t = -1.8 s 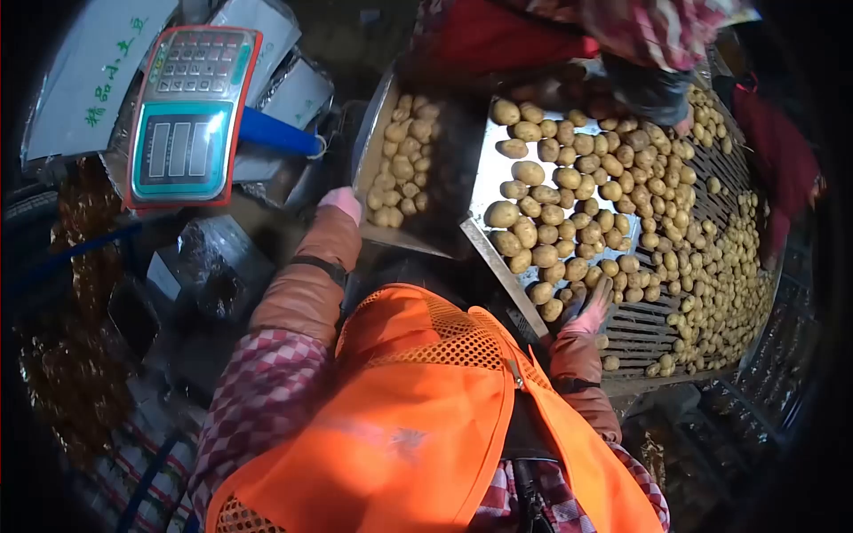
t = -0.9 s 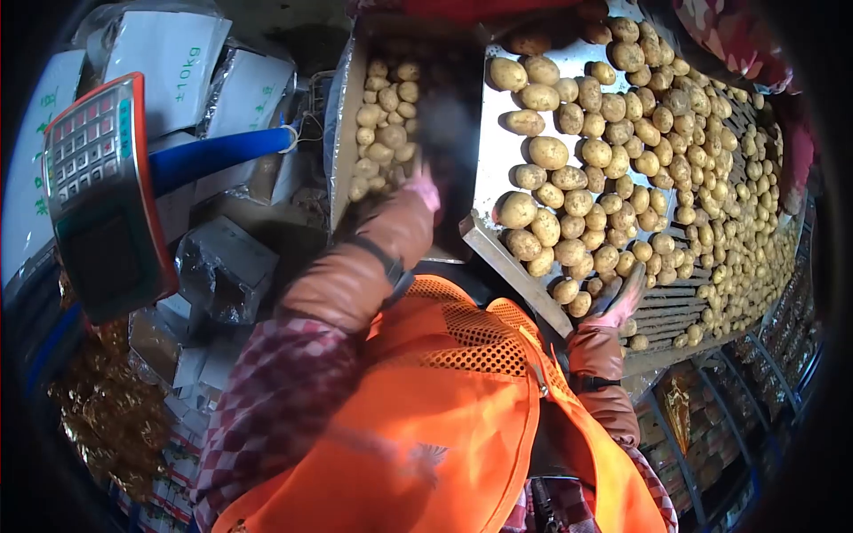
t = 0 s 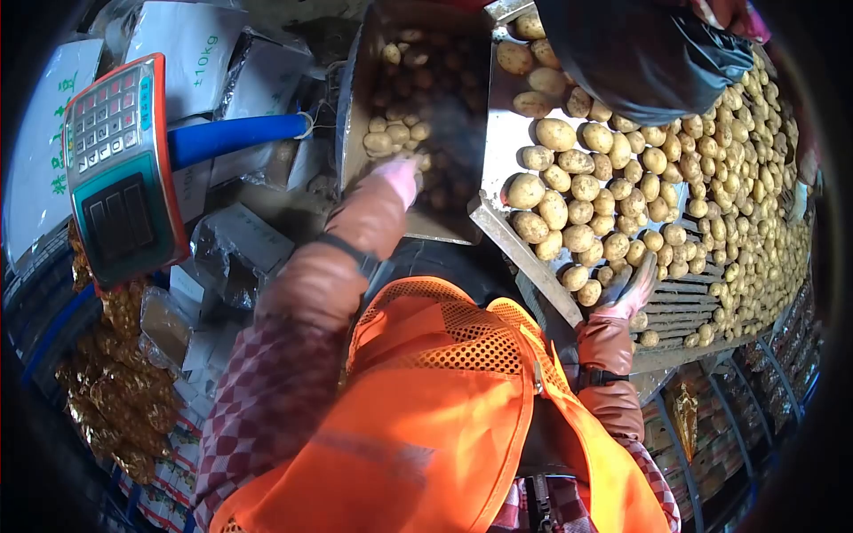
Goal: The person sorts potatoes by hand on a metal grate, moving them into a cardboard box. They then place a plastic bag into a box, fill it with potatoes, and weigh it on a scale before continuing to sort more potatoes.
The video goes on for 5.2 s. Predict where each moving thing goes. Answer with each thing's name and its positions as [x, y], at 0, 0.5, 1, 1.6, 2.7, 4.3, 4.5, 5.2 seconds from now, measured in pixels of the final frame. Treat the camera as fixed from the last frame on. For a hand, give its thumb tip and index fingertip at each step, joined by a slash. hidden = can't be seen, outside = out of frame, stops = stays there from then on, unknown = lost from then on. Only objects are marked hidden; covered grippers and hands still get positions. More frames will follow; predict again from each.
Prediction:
oval yellow potato: [589, 293] [574, 301] [533, 297] [561, 317] [524, 265] hidden hidden hidden
left hand: [411, 171]/[415, 163] [406, 165]/[403, 168] [398, 159]/[392, 143] [475, 120]/[468, 111] [526, 259]/[525, 269] [565, 215]/[575, 178] [566, 217]/[581, 182] [681, 301]/[708, 296]
right hand: [629, 264]/[650, 250] [575, 295]/[573, 268] [536, 318]/[501, 270] [562, 296]/[540, 283] [540, 320]/[526, 266] [691, 373]/[687, 356] [651, 306]/[671, 301] [644, 350]/[650, 339]

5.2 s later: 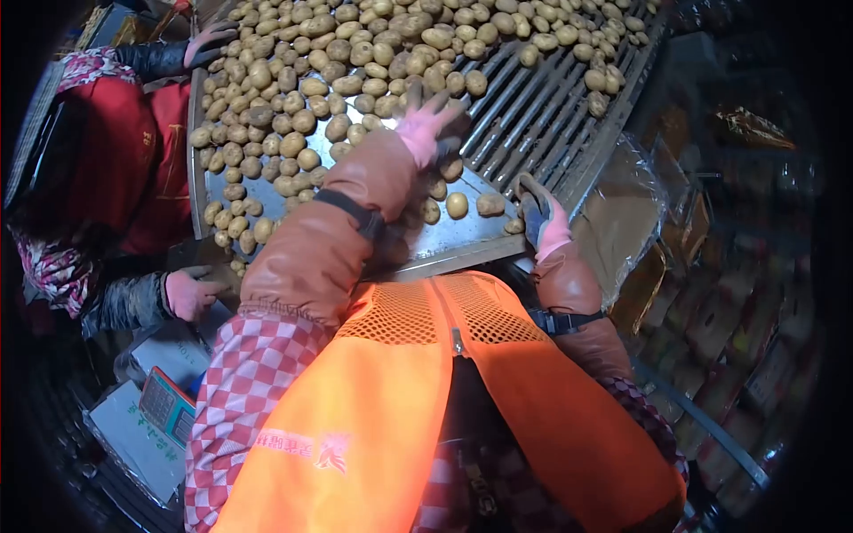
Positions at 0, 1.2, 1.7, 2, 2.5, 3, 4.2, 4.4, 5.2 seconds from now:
few small yellow potatoes: hidden hidden [371, 200] [358, 207] [391, 223] [251, 307] hidden hidden hidden
left hand: [453, 141]/[461, 98] [435, 241]/[439, 229] [341, 186]/[391, 184] [319, 201]/[377, 189] [364, 199]/[402, 208] [255, 299]/[241, 293] [338, 207]/[309, 182] [350, 211]/[323, 193] [270, 262]/[254, 251]
right hand: [524, 196]/[523, 180] [461, 195]/[455, 173] [463, 160]/[453, 141] [458, 149]/[446, 131] [416, 166]/[414, 150] [386, 187]/[374, 175] [479, 200]/[472, 182] [473, 206]/[464, 190] [415, 184]/[398, 169]

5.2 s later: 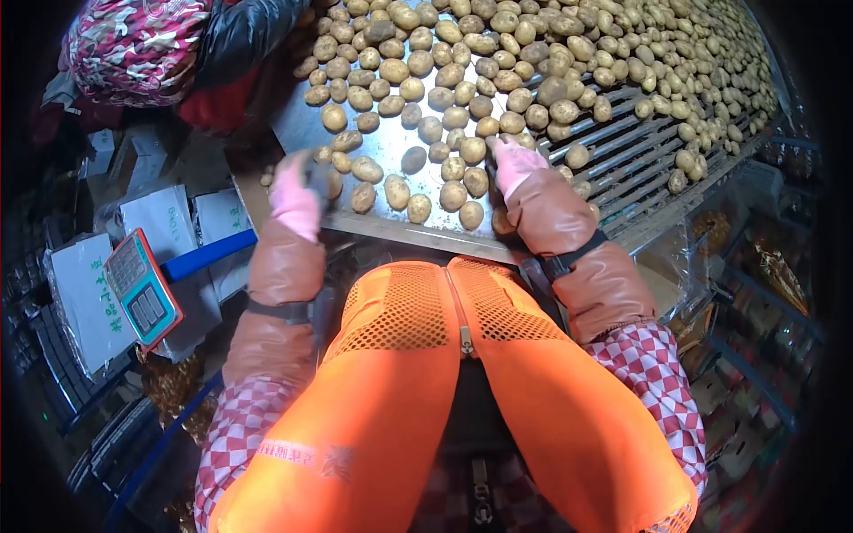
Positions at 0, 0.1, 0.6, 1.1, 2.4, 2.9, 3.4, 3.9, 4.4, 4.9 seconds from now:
few small brownish potatoes: hidden hidden [607, 213] hidden [565, 172] hidden hidden hidden hidden hidden
left hand: [321, 169]/[309, 150] [365, 166]/[359, 150] [469, 162]/[459, 145] [493, 172]/[488, 156] [467, 233]/[490, 215] [399, 154]/[435, 151] [321, 163]/[300, 145] [340, 152]/[329, 132] [381, 110]/[384, 87] [398, 109]/[391, 87]
right hand: [502, 164]/[492, 142] [503, 159]/[496, 140] [622, 191]/[601, 186] [529, 187]/[522, 169] [579, 149]/[559, 137] [410, 214]/[388, 170] [473, 158]/[474, 136] [482, 158]/[480, 135] [534, 119]/[540, 104] [592, 160]/[595, 141]

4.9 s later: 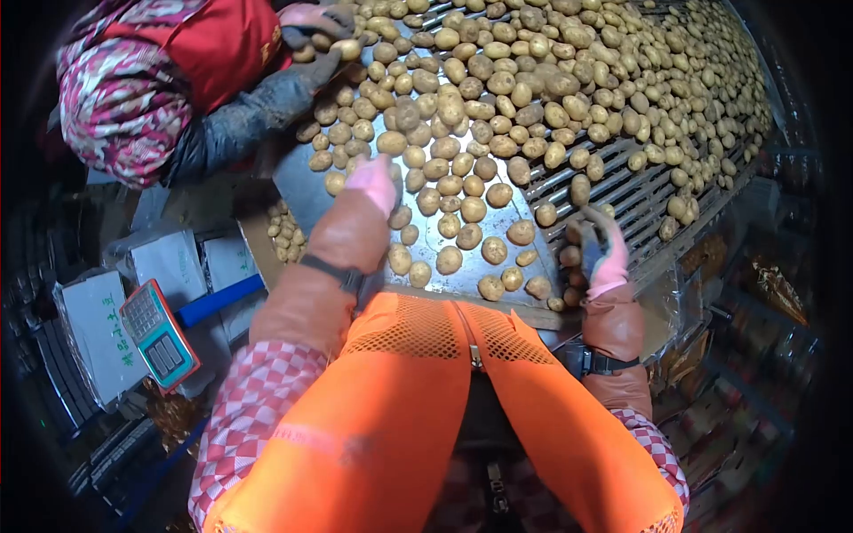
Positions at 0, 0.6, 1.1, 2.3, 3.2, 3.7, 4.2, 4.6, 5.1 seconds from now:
handful of speckled potatoes: hidden [453, 181] [539, 211] [574, 225] [594, 240] [404, 245] hidden hidden hidden
left hand: [399, 182]/[391, 158] [462, 195]/[454, 164] [484, 157]/[486, 146] [524, 140]/[516, 106] [518, 157]/[507, 130] [395, 251]/[391, 240] [345, 241]/[340, 224] [477, 157]/[470, 121] [481, 256]/[497, 225]
right hand: [581, 230]/[585, 211] [509, 197]/[488, 185] [523, 208]/[513, 183] [562, 222]/[572, 208] [625, 231]/[605, 210] [413, 222]/[392, 226] [443, 210]/[426, 182] [542, 230]/[546, 209] [563, 121]/[565, 94]

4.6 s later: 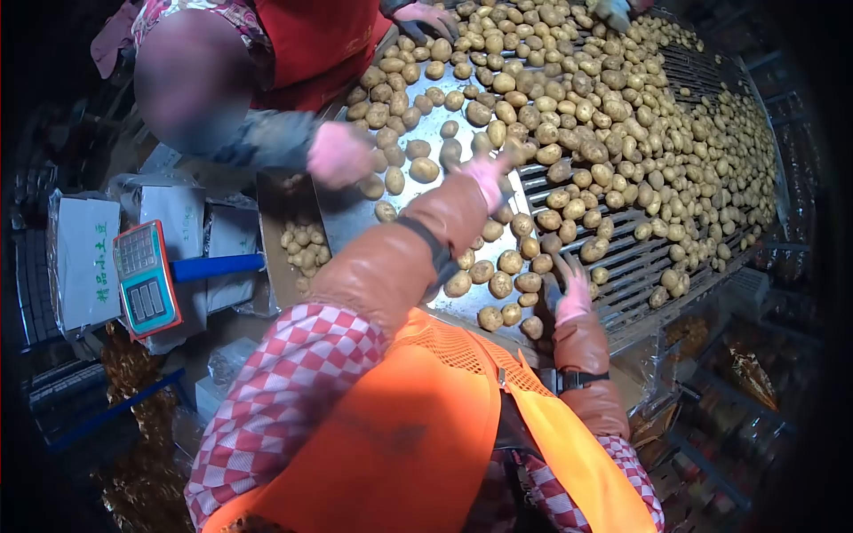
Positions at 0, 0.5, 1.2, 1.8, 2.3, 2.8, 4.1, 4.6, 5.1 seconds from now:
handful of yellow potatoes: hidden hidden hidden hidden hidden hidden [649, 193] [541, 211] [537, 195]
left hand: [510, 194]/[511, 161] [492, 285]/[512, 260] [492, 256]/[510, 222] [508, 246]/[528, 207] [512, 244]/[526, 208] [514, 244]/[530, 207] [599, 175]/[598, 184] [541, 179]/[560, 202] [538, 169]/[559, 175]
right hand: [549, 275]/[557, 256] [590, 181]/[597, 158] [602, 160]/[607, 146] [632, 150]/[646, 141] [648, 215]/[648, 211] [648, 227]/[652, 227] [643, 189]/[648, 173] [630, 176]/[631, 166] [575, 161]/[571, 149]

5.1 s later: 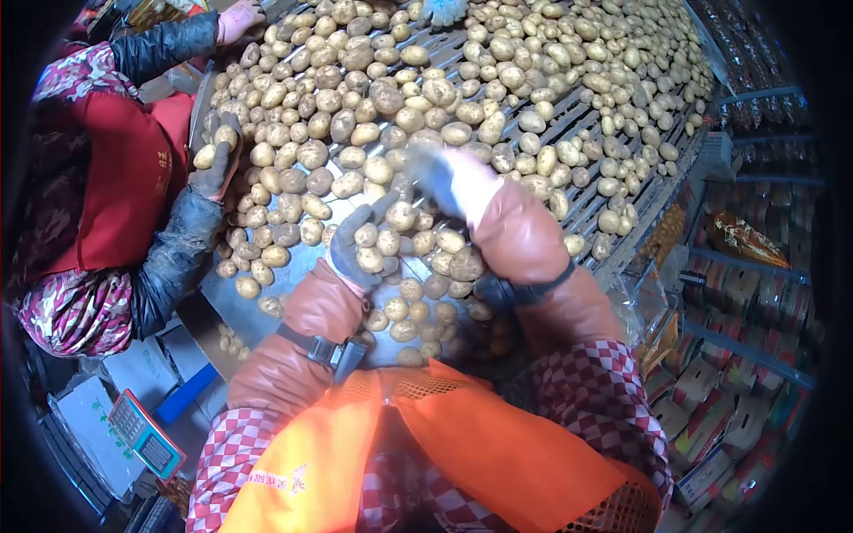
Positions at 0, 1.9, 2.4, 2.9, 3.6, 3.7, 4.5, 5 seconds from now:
handful of yellow potatoes: [380, 240] [244, 333] hidden hidden hidden hidden hidden hidden
left hand: [366, 212]/[401, 197] [221, 341]/[235, 324] [280, 313]/[275, 294] [424, 323]/[445, 291] [413, 269]/[424, 236] [405, 286]/[416, 252] [396, 239]/[413, 227] [407, 240]/[417, 250]
right hand: [407, 175]/[405, 155] [353, 344]/[327, 321] [532, 248]/[536, 236] [496, 271]/[487, 241] [497, 236]/[495, 219] [504, 232]/[500, 217] [433, 168]/[428, 159] [513, 165]/[535, 143]

